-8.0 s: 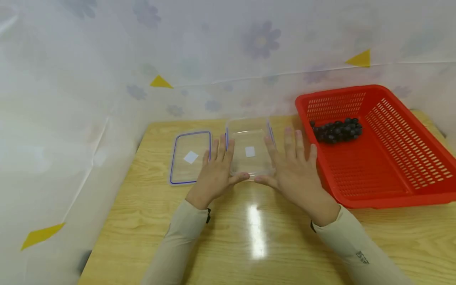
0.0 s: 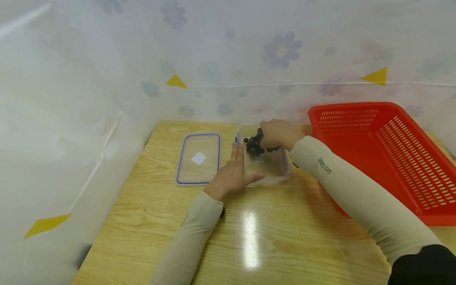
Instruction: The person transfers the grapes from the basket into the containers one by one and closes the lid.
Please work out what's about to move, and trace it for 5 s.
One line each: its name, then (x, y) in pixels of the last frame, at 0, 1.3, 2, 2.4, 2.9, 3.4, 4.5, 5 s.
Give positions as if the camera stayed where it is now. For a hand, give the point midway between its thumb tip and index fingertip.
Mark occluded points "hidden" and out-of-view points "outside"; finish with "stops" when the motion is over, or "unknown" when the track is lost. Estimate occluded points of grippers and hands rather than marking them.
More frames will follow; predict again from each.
bunch of dark grapes: (259, 145) (257, 151) (261, 159) (262, 163) stops
clear plastic lid with blue rim: (199, 158) (199, 158) (199, 158) (199, 158) (199, 158) (199, 158) (201, 157) (201, 149)
left hand: (255, 158) (254, 158) (254, 158) (254, 157) (237, 152) (202, 148) (191, 145) (190, 138)
right hand: (267, 140) (262, 148) (260, 155) (262, 144) (247, 137) (208, 139) (212, 139) (212, 130)

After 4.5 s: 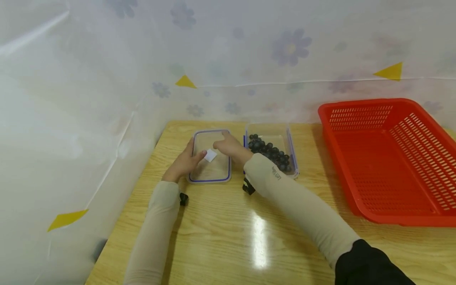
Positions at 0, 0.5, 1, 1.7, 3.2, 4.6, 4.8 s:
clear plastic lid with blue rim: (210, 155) (211, 147) (213, 141) (220, 126) (245, 116) (266, 142) (268, 144)
left hand: (200, 143) (199, 136) (200, 130) (202, 119) (212, 110) (249, 132) (250, 135)
right hand: (221, 137) (221, 129) (228, 119) (244, 103) (276, 107) (286, 136) (286, 138)

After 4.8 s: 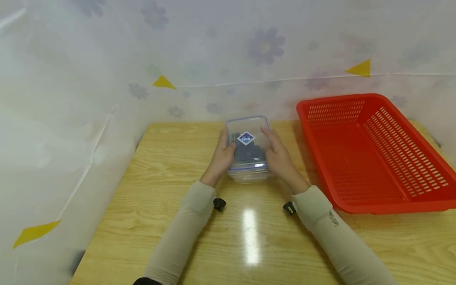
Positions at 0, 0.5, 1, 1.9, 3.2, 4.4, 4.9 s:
left hand: (231, 134) (233, 135) (234, 136) (240, 136) stops
right hand: (266, 136) (267, 138) (271, 139) (276, 142) (274, 138) stops

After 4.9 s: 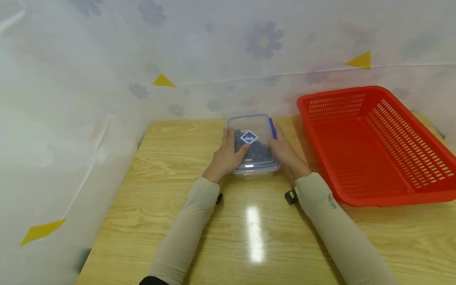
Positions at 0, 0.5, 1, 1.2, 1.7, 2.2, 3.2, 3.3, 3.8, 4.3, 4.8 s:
right hand: (276, 132) (266, 127) stops

